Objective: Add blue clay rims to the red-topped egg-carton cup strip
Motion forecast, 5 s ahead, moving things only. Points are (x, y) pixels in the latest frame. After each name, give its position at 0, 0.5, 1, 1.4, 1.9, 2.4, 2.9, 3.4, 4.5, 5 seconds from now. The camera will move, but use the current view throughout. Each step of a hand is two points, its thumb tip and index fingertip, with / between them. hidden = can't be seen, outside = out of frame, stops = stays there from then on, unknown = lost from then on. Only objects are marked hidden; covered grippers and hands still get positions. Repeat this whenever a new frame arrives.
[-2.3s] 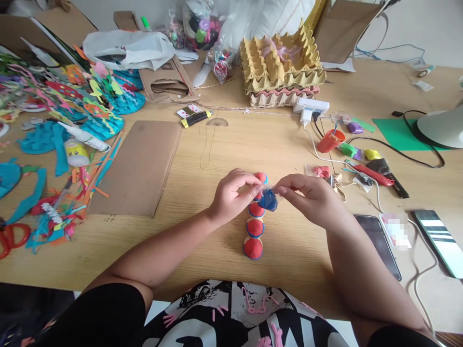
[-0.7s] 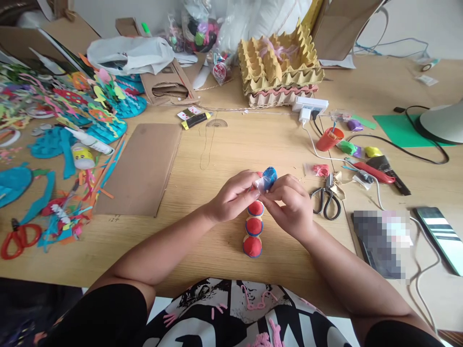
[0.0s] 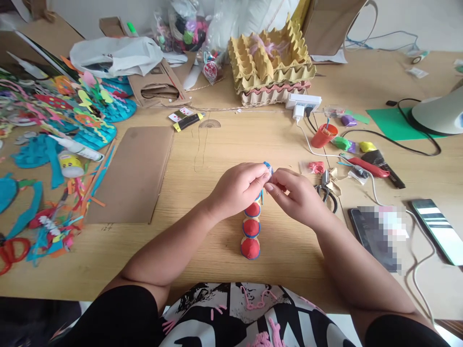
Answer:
small bag of blue clay: (268, 169) (272, 178) (279, 176) (278, 178) (285, 169) (279, 182) (276, 187) (273, 195) (311, 172) (311, 172)
left hand: (270, 174)/(255, 187) (270, 174)/(259, 188) (267, 178)/(268, 177) (268, 181)/(263, 186) (270, 172)/(272, 173) (268, 175)/(265, 182) (269, 177)/(263, 185) (271, 179)/(263, 192) (230, 168)/(234, 165) (233, 170)/(235, 166)
right hand: (263, 187)/(273, 194) (276, 178)/(278, 195) (271, 180)/(268, 169) (268, 183)/(269, 173) (278, 172)/(276, 156) (276, 175)/(279, 176) (274, 175)/(274, 182) (269, 178)/(278, 186) (372, 160)/(372, 159) (354, 174)/(363, 168)

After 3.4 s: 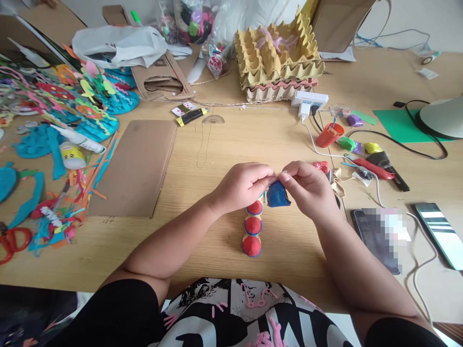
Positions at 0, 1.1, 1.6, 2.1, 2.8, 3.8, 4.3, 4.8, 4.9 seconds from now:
small bag of blue clay: (277, 194) (315, 171) stops
small bag of yellow clay: (373, 147) (373, 147) (373, 147) (373, 147) (373, 147) (373, 147) (370, 146) (438, 126) (434, 122)
small bag of green clay: (347, 144) (347, 144) (347, 144) (348, 141) (373, 149) (344, 157) (343, 150) stops
left hand: (276, 177)/(267, 190) (234, 165)/(238, 162) (237, 166)/(239, 163) (238, 168)/(240, 164) stops
right hand: (276, 176)/(284, 185) (378, 161)/(378, 161) (358, 175)/(367, 170) (340, 146)/(348, 144) (372, 156)/(378, 155) (347, 158)/(351, 157) (361, 146)/(376, 148) (454, 133)/(458, 111) (440, 135)/(453, 115)

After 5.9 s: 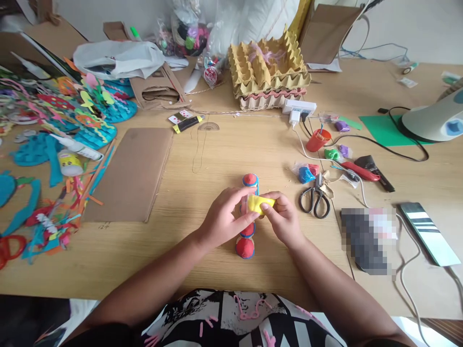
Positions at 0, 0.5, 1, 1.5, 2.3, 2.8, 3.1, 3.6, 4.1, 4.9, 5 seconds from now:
small bag of yellow clay: (260, 203) (257, 205) (259, 206) (256, 212) (253, 219) (252, 218) (259, 208) (267, 202) (268, 190) (257, 180) (256, 180)
left hand: (256, 213)/(258, 190) (244, 206)/(244, 190) (245, 209)/(244, 210) (243, 212)/(241, 219) (243, 216)/(241, 221) (247, 219)/(244, 224) (244, 208)/(241, 217) (244, 208)/(247, 195) (239, 195)/(242, 185) (249, 173)/(248, 183) (250, 174)/(247, 184)
right hand: (261, 204)/(261, 201) (252, 212)/(259, 196) (255, 210)/(260, 203) (252, 218)/(254, 208) (241, 230)/(246, 200) (243, 235)/(244, 201) (248, 222)/(254, 194) (274, 194)/(265, 189) (275, 177)/(266, 179) (245, 191)/(254, 171) (245, 191)/(253, 171)

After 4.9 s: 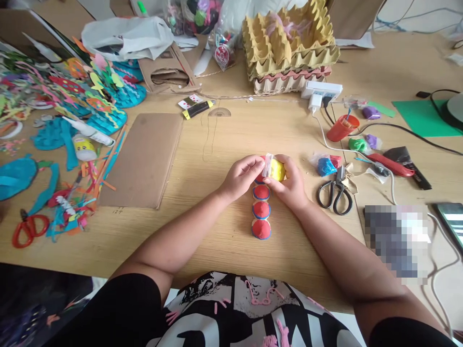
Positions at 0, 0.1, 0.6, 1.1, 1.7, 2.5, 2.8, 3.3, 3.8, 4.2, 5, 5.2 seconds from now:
small bag of yellow clay: (275, 170) (275, 170) (275, 167) (274, 169) (273, 157) (275, 161) (278, 162) (270, 173) (278, 167) (277, 168) (275, 170) (274, 169)
left hand: (267, 162)/(263, 173) (268, 163)/(262, 175) (268, 166)/(261, 178) (270, 169)/(262, 178) (272, 177)/(267, 182) (272, 175)/(265, 184) (267, 168)/(260, 179) (261, 164)/(252, 175) (266, 172)/(267, 153) (269, 175)/(267, 160) (262, 168)/(261, 166) (264, 165)/(261, 167)
right hand: (260, 182)/(269, 161) (259, 182)/(268, 161) (259, 179)/(269, 155) (259, 180)/(267, 157) (263, 181)/(269, 185) (274, 174)/(279, 191) (274, 174)/(274, 189) (255, 183)/(264, 162) (261, 176)/(273, 158) (261, 177)/(271, 163) (262, 174)/(270, 163) (264, 172)/(270, 160)

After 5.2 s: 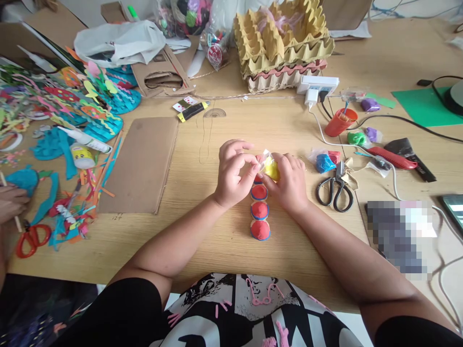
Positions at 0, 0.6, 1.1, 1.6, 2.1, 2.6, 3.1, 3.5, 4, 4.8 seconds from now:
left hand: (259, 165)/(256, 166) (264, 172)/(258, 170) (266, 169)/(258, 168) (264, 167)/(257, 169) (264, 165)/(258, 165) (262, 164)/(256, 167) (261, 165)/(259, 167) (262, 162)/(263, 157) (265, 168)/(267, 163) (263, 166)/(265, 170)
right hand: (260, 172)/(267, 159) (259, 175)/(265, 164) (256, 179)/(260, 169) (262, 170)/(267, 165) (266, 172)/(274, 164) (262, 178)/(271, 173) (267, 171)/(275, 164) (267, 175)/(269, 165) (267, 177)/(270, 174) (263, 181)/(266, 171)

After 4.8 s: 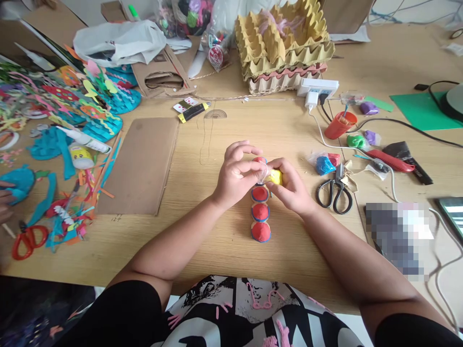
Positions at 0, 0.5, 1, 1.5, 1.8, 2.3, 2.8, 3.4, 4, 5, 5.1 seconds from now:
small bag of yellow clay: (273, 176) (272, 180) (274, 167) (277, 166) (275, 172) (274, 170) (273, 172) (271, 176) (274, 179) (293, 174) (294, 174)
left hand: (264, 168)/(266, 172) (259, 160)/(260, 163) (268, 166)/(257, 144) (262, 164)/(254, 148) (264, 166)/(253, 153) (264, 165)/(254, 148) (268, 170)/(256, 150) (267, 169)/(254, 152) (270, 168)/(256, 150) (238, 141)/(275, 169) (241, 144)/(273, 168)
right hand: (264, 183)/(267, 173) (274, 167)/(273, 170) (273, 164)/(275, 153) (267, 169)/(269, 160) (275, 163)/(271, 166) (277, 163)/(269, 161) (272, 167)/(271, 166) (272, 167)/(272, 168) (275, 162)/(277, 169) (272, 171)/(270, 167) (273, 169)/(271, 168)

